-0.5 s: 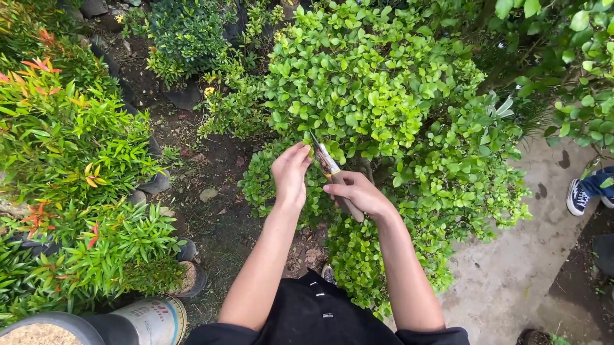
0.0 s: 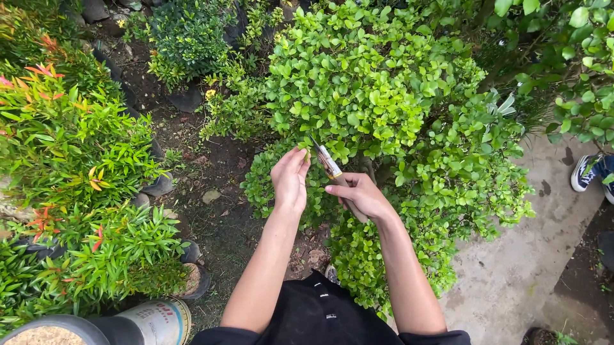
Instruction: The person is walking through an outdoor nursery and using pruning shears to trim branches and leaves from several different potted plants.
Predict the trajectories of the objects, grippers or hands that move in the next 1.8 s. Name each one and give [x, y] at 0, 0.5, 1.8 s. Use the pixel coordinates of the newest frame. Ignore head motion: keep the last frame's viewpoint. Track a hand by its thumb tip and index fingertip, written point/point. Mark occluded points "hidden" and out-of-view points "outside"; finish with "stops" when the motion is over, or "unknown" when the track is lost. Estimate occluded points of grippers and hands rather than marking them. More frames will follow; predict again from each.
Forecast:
pruning shears with gray-brown handles: [337, 177] [347, 210] [477, 260]
left hand: [305, 150]/[305, 145] [317, 179]/[311, 168] [507, 267]/[477, 242]
right hand: [329, 191]/[335, 194] [330, 223]/[330, 221] [601, 310]/[598, 270]

